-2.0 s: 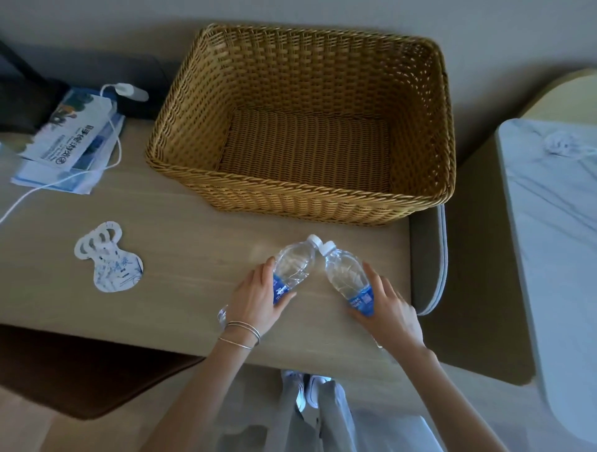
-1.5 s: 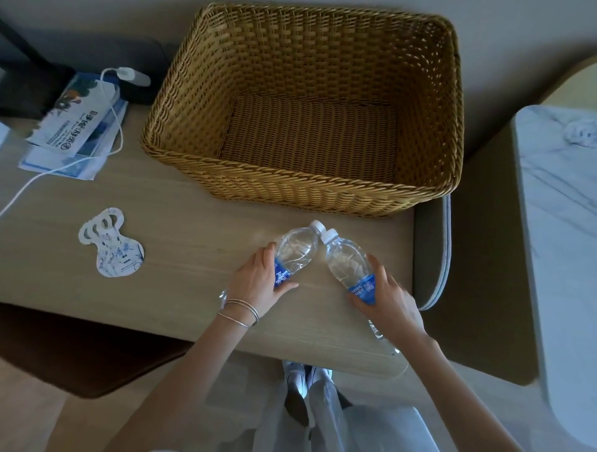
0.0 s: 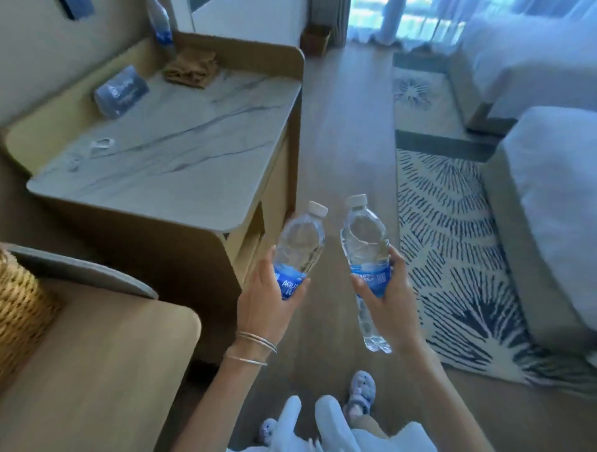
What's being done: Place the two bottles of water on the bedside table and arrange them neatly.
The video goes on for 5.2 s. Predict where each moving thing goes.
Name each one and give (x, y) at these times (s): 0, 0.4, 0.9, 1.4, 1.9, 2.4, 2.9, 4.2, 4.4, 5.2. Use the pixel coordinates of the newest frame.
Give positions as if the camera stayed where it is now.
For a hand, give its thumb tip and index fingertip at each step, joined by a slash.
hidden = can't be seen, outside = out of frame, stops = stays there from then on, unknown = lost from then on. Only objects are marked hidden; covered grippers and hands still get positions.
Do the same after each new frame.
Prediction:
clear water bottle with blue label: (292, 268) (432, 226) (500, 193) (489, 126) (475, 108) (503, 75) (505, 67) (516, 21) (519, 20) (547, 2)
clear water bottle with blue label: (370, 270) (509, 252) (589, 230) (566, 148) (531, 126) (556, 82) (549, 75) (550, 24) (552, 22) (564, 10)
left hand: (311, 278)/(276, 244) (450, 233)/(420, 200) (517, 197)/(487, 173) (503, 128)/(483, 111) (486, 108)/(468, 96) (513, 74)/(496, 65) (514, 65)/(499, 58) (522, 20)/(513, 16) (525, 18)/(516, 15) (551, 3)/outside
right hand: (353, 278)/(380, 246) (491, 248)/(522, 233) (570, 223)/outside (550, 143)/(582, 138) (518, 123)/(543, 119) (545, 79)/(569, 74) (540, 71)/(559, 70) (543, 22)/(558, 20) (545, 20)/(560, 18) (558, 8)/(575, 8)

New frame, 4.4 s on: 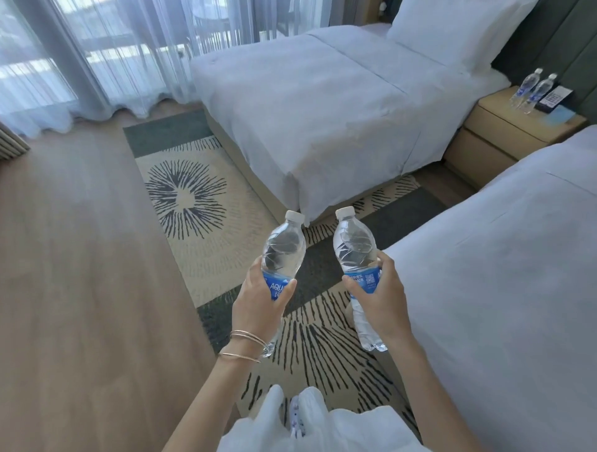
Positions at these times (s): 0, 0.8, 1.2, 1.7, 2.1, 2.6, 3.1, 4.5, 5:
clear water bottle with blue label: (277, 279) (298, 147) (329, 141) (383, 100) (416, 99) (453, 72) (481, 66) (540, 44) (536, 72)
clear water bottle with blue label: (362, 275) (343, 169) (370, 158) (430, 115) (455, 114) (488, 83) (518, 75) (569, 46) (553, 79)
left hand: (292, 277)/(261, 254) (307, 152)/(300, 131) (337, 143)/(331, 129) (391, 100)/(384, 91) (424, 100)/(419, 92) (460, 72)/(456, 69) (488, 66)/(482, 63) (545, 43)/(541, 43) (541, 71)/(536, 72)
right hand: (344, 276)/(369, 249) (329, 166)/(360, 157) (358, 154)/(385, 149) (420, 109)/(444, 111) (446, 109)/(468, 111) (480, 80)/(502, 81) (510, 72)/(529, 72) (563, 44)/(578, 45) (546, 78)/(561, 77)

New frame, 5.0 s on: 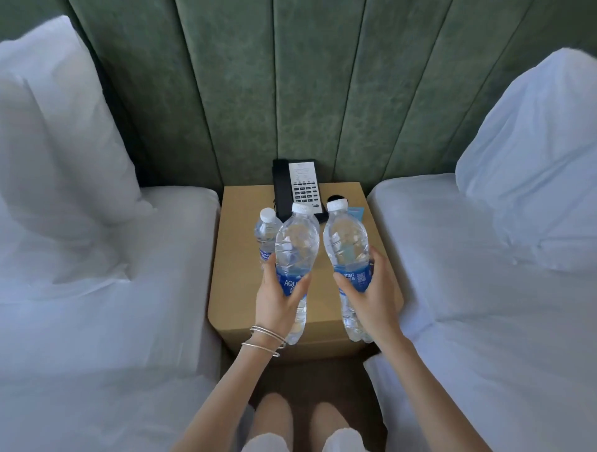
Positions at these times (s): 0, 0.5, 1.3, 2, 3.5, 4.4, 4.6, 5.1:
clear water bottle with blue label: (294, 273) (314, 269) (338, 268) (347, 263) stops
clear water bottle with blue label: (352, 269) (346, 272) (373, 264) (379, 263) stops
clear water bottle with blue label: (269, 244) (269, 244) (269, 244) (269, 244) (264, 232) (262, 226) (260, 220) (260, 219)
clear water bottle with blue label: (303, 239) (303, 239) (303, 239) (303, 239) (291, 240) (289, 229) (287, 223) (286, 222)
left hand: (310, 274)/(287, 253) (324, 276)/(310, 257) (348, 274)/(337, 254) (299, 284)/(291, 267) (274, 260)/(254, 246) (274, 251)/(254, 239) (274, 246)/(253, 234) (273, 242)/(252, 231)
right hand: (334, 275)/(358, 247) (335, 277)/(355, 263) (359, 270)/(383, 256) (355, 292)/(376, 280) (296, 262)/(303, 241) (278, 254)/(300, 229) (276, 247)/(296, 223) (277, 246)/(294, 223)

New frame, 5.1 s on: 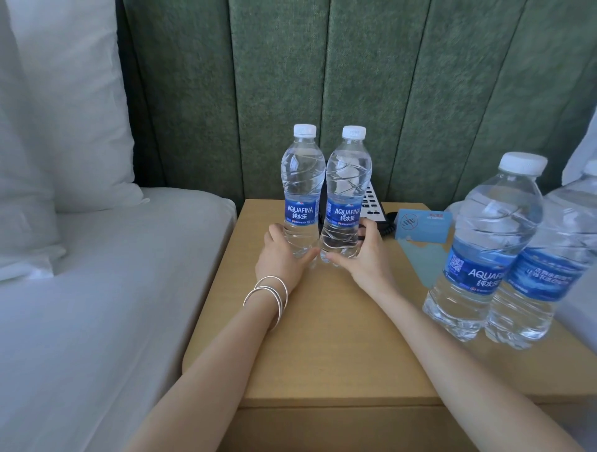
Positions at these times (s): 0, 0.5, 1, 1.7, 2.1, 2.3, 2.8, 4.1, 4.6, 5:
clear water bottle with blue label: (483, 253) (483, 253) (483, 253) (483, 253) (483, 253) (483, 253) (475, 249) (306, 222) (297, 217) (302, 216)
left hand: (317, 248)/(284, 232) (317, 247)/(284, 234) (319, 248)/(284, 236) (321, 256)/(278, 242) (338, 318)/(306, 284) (350, 336)/(316, 288) (350, 340)/(318, 288) (301, 289)/(279, 271) (298, 281)/(273, 261) (302, 277)/(278, 259)
right hand: (324, 253)/(352, 219) (324, 254)/(351, 220) (324, 253)/(353, 219) (324, 257)/(363, 218) (357, 337)/(366, 301) (418, 364)/(412, 335) (448, 320)/(485, 279) (311, 291)/(324, 252) (301, 284)/(312, 247) (308, 281)/(318, 248)

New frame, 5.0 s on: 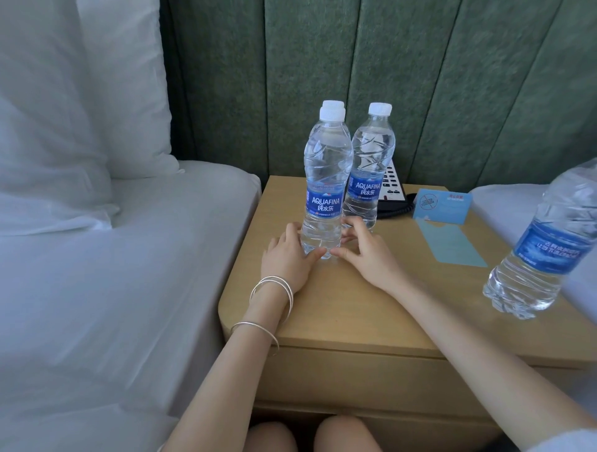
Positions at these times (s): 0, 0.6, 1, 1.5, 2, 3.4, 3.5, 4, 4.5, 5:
clear water bottle with blue label: (551, 238) (551, 238) (551, 238) (554, 236) (444, 214) (398, 216) (396, 215) (394, 214) (376, 194) (374, 192)
left hand: (322, 245)/(300, 228) (324, 245)/(299, 226) (370, 299)/(336, 272) (433, 319)/(413, 271) (402, 293)/(381, 248) (383, 287)/(361, 255) (380, 284)/(359, 253) (358, 290)/(343, 270) (354, 298)/(335, 288) (331, 271)/(295, 227)
right hand: (327, 249)/(338, 220) (328, 250)/(339, 220) (456, 307)/(461, 292) (503, 299)/(552, 281) (427, 277)/(444, 247) (404, 273)/(410, 258) (402, 276)/(412, 260) (388, 278)/(402, 246) (359, 255)/(384, 224) (357, 253)/(380, 222)

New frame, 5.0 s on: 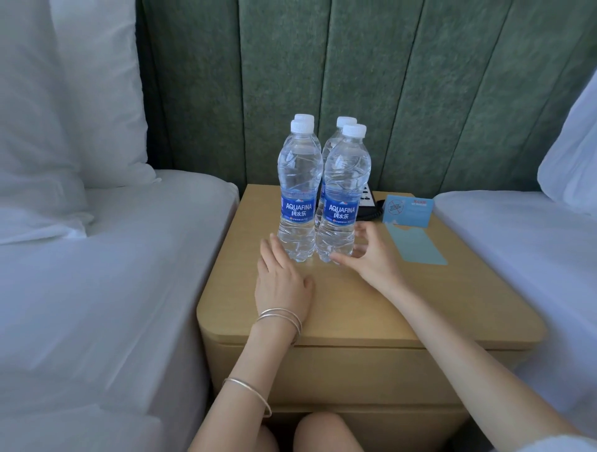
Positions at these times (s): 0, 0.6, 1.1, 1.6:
left hand: (306, 273)/(271, 231) (303, 250)/(275, 215) (304, 250)/(278, 215) (301, 264)/(265, 230)

